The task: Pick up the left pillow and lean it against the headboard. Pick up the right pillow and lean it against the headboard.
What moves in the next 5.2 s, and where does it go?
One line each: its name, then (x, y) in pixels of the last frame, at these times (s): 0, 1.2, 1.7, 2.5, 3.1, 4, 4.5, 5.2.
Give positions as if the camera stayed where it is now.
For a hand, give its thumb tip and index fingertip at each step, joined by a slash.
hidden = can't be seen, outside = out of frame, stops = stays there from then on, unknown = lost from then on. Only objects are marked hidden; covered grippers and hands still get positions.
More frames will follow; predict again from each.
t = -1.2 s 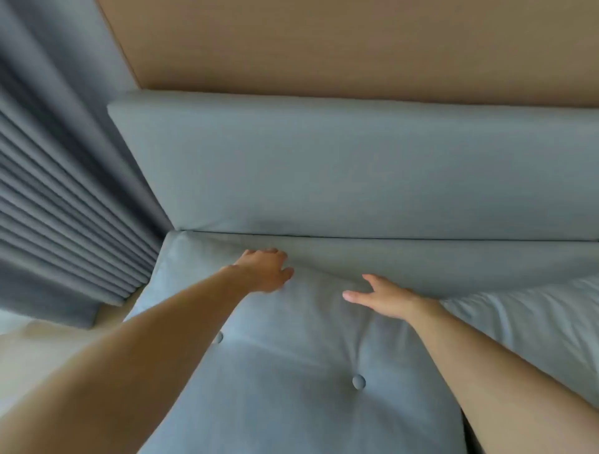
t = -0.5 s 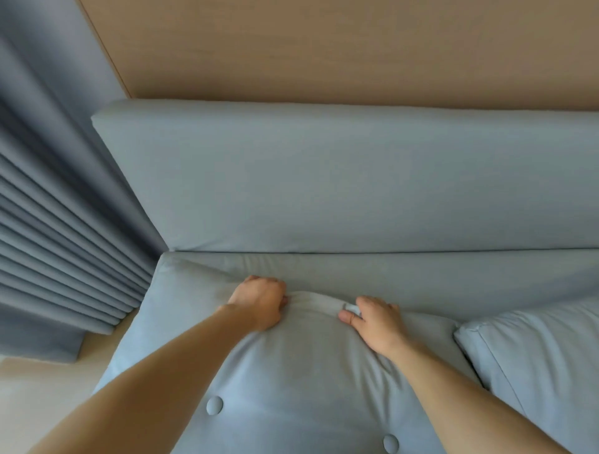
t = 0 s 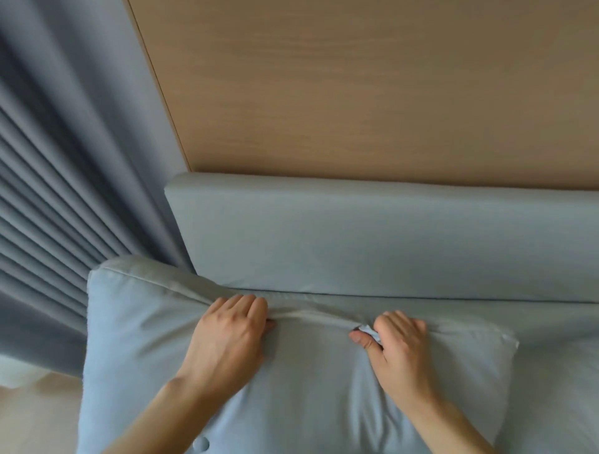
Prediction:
gray buttoned pillow: (295, 398) (303, 277) (271, 272) stops
gray buttoned pillow: (562, 407) (562, 407) (562, 407) (562, 407) outside outside outside outside
left hand: (262, 315)/(255, 328) (274, 245)/(266, 214) (468, 351)/(444, 317) outside/(596, 351) (545, 361)/(514, 365) outside outside outside/(588, 220)
right hand: (355, 327)/(381, 343) (335, 256)/(350, 237) (514, 364)/(529, 326) outside (579, 353)/(577, 348) outside outside outside

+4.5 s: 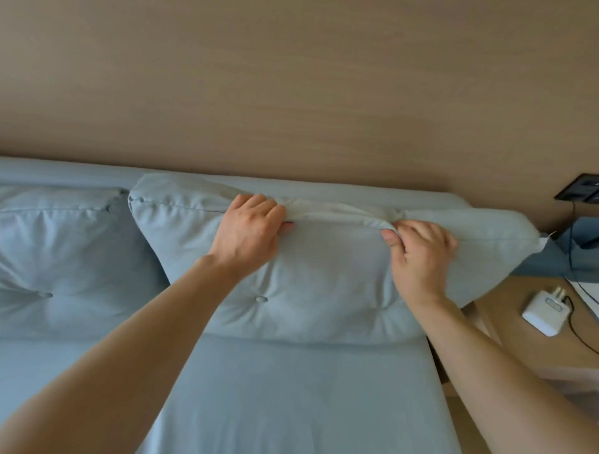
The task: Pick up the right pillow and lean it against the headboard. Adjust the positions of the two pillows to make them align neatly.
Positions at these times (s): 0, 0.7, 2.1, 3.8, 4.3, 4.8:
gray buttoned pillow: (51, 267) (51, 267) (51, 267) (51, 267) (85, 261) (79, 254)
gray buttoned pillow: (328, 271) (316, 279) (298, 281) (268, 286) stops
left hand: (284, 217)/(271, 224) (285, 236)/(274, 207) (366, 262)/(352, 217) outside outside outside
right hand: (390, 229)/(395, 235) (368, 243)/(375, 219) (380, 324)/(342, 329) (43, 314)/(44, 340) (29, 313)/(16, 308) (28, 302)/(7, 298)

